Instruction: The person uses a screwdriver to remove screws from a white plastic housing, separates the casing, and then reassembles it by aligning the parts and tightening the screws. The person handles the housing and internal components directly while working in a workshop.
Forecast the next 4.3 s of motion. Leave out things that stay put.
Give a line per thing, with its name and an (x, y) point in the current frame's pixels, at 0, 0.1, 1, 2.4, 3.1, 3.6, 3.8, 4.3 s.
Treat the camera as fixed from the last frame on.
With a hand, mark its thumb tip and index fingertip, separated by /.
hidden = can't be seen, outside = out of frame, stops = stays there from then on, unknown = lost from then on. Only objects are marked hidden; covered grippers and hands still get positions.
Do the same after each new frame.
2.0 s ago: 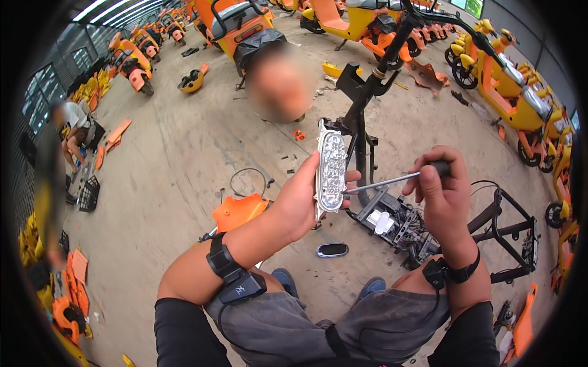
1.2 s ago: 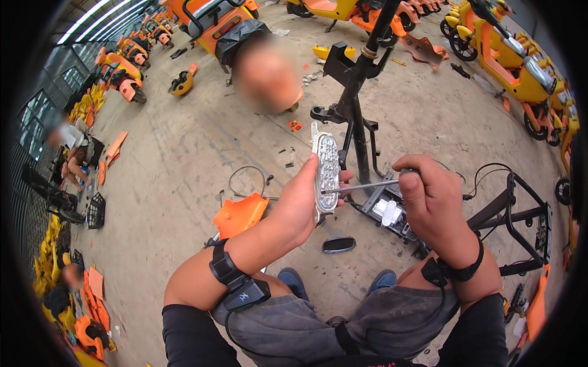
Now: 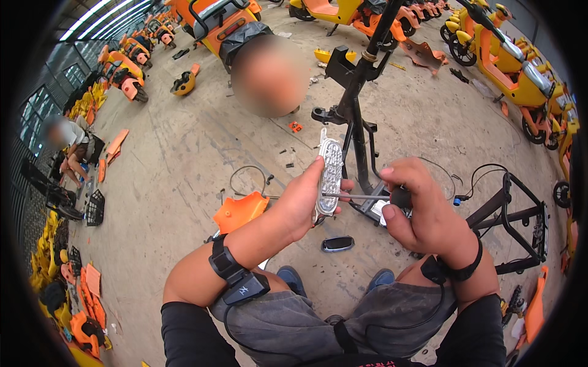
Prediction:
left hand: (318, 158)/(341, 166) (316, 159)/(340, 166) (328, 168)/(337, 172) (327, 171)/(334, 175) stops
right hand: (378, 209)/(380, 173) (382, 198)/(384, 165) (386, 200)/(382, 170) (381, 204)/(382, 163) (382, 205)/(379, 163) (388, 193)/(389, 173) (385, 196)/(386, 163) (389, 190)/(389, 159)

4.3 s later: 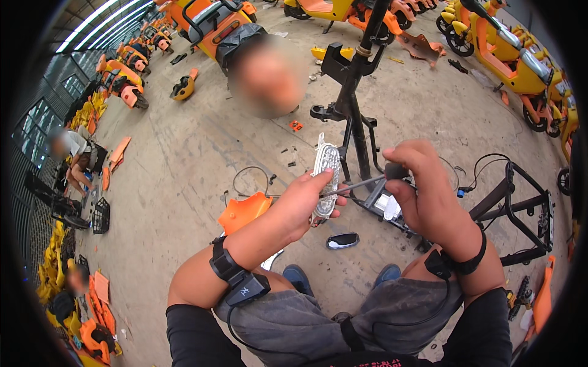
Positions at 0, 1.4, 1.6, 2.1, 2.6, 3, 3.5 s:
right hand: (386, 184)/(385, 154) (394, 191)/(386, 141) (390, 186)/(379, 145) (394, 186)/(380, 149) (397, 171)/(390, 135) (394, 167)/(390, 132) (386, 166)/(388, 122)

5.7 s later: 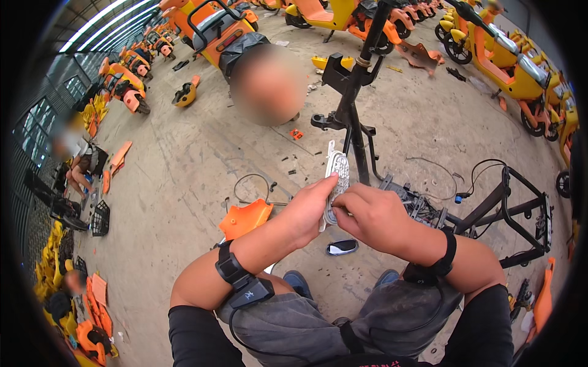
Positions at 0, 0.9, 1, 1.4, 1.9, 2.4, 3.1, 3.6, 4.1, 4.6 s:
white plastic lamp housing: (333, 183) (318, 141) (307, 145) (298, 148) (306, 166) (319, 168) (332, 171) (333, 174) (331, 177) (332, 181)
black-handled screwdriver: hidden hidden hidden hidden (349, 209) hidden hidden hidden (381, 217) (382, 215)
oval LED circuit board with chrome reflector: (339, 183) (321, 140) (310, 144) (302, 147) (310, 169) (324, 168) (338, 169) (340, 175) (344, 177) (357, 172)
left hand: (332, 175)/(347, 183) (319, 153)/(332, 159) (310, 156)/(324, 162) (300, 160)/(313, 166) (293, 154)/(318, 159) (310, 162)/(333, 162) (326, 163)/(347, 166) (325, 163)/(342, 170) (321, 163)/(335, 169) (322, 162)/(335, 173)
right hand: (340, 213)/(340, 205) (344, 257)/(349, 257) (346, 262)/(350, 262) (339, 266)/(341, 266) (332, 199)/(338, 200) (321, 190)/(331, 162) (340, 188)/(341, 173) (347, 186)/(343, 178) (352, 183)/(342, 180) (367, 170)/(363, 183)

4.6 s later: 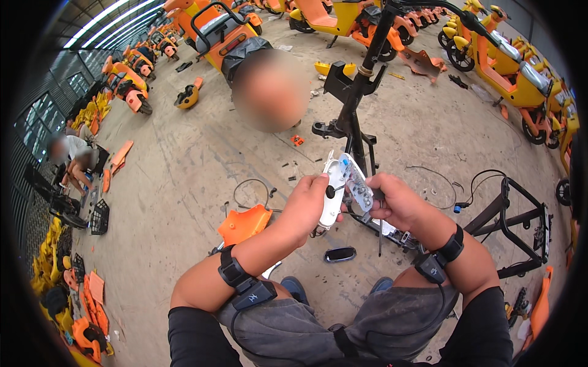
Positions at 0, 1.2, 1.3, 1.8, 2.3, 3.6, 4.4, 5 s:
white plastic lamp housing: (332, 191) (335, 185) (335, 186) (336, 196) (332, 190) (323, 175) (322, 178) (330, 184)
black-handled screwdriver: (380, 227) (375, 233) (374, 235) (380, 228) (377, 226) hidden (403, 154) (389, 162)
oval LED circuit board with chrome reflector: (356, 183) (348, 195) (349, 193) (356, 186) (354, 184) (334, 191) (328, 195) (337, 203)
left hand: (322, 172)/(335, 183) (324, 170)/(346, 184) (326, 171)/(346, 184) (329, 172)/(337, 184) (342, 176)/(349, 180) (326, 173)/(336, 165) (330, 180)/(332, 171) (338, 188)/(340, 180)
right hand: (367, 181)/(363, 194) (359, 202)/(342, 201) (361, 196)/(344, 199) (373, 182)/(349, 193) (369, 183)/(349, 196) (350, 202)/(352, 214) (414, 142)/(421, 122) (406, 152)/(412, 138)

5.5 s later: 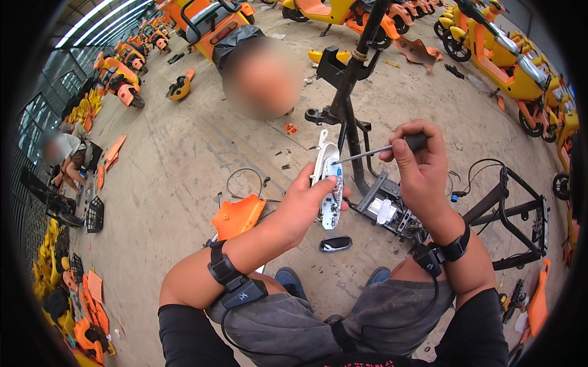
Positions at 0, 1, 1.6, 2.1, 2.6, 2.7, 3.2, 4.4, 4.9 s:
black-handled screwdriver: (381, 150) (380, 151) (368, 162) stops
left hand: (333, 176)/(335, 173) (333, 177)/(334, 170) (328, 182)/(327, 175) stops
right hand: (396, 143)/(403, 127) (393, 141)/(399, 131) (385, 159)/(384, 135) (391, 153)/(391, 136) (392, 152)/(392, 137) (393, 151)/(393, 129) (390, 152)/(393, 138) (393, 149)/(391, 131) (394, 151)/(388, 133)

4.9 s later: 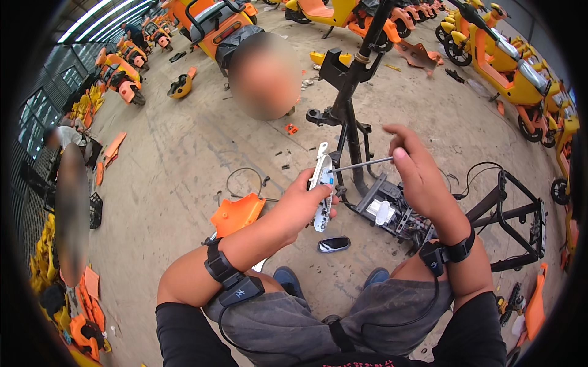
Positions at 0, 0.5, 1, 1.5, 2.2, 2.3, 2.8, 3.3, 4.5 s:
white plastic lamp housing: (321, 180) (319, 180) (318, 178) (319, 178) (325, 177) (326, 177) (336, 175) (344, 177) (314, 143)
black-handled screwdriver: (374, 161) (373, 160) (373, 163) (374, 161) (400, 156) (410, 157) hidden hidden hidden
oval LED circuit board with chrome reflector: (323, 197) (323, 197) (321, 197) (322, 196) (327, 196) (327, 198) (339, 186) hidden hidden
left hand: (330, 185)/(326, 175) (328, 185)/(327, 176) (327, 186)/(326, 175) (327, 185)/(325, 174) (333, 185)/(330, 174) (335, 186)/(331, 174) (340, 197)/(333, 173) (341, 198)/(334, 172) (318, 170)/(308, 151)
right hand: (395, 151)/(389, 134) (394, 150)/(392, 133) (390, 155)/(391, 137) (392, 149)/(391, 139) (408, 138)/(402, 132) (405, 136)/(398, 132) (347, 181)/(352, 179) (348, 184)/(351, 182) (322, 258)/(324, 257)

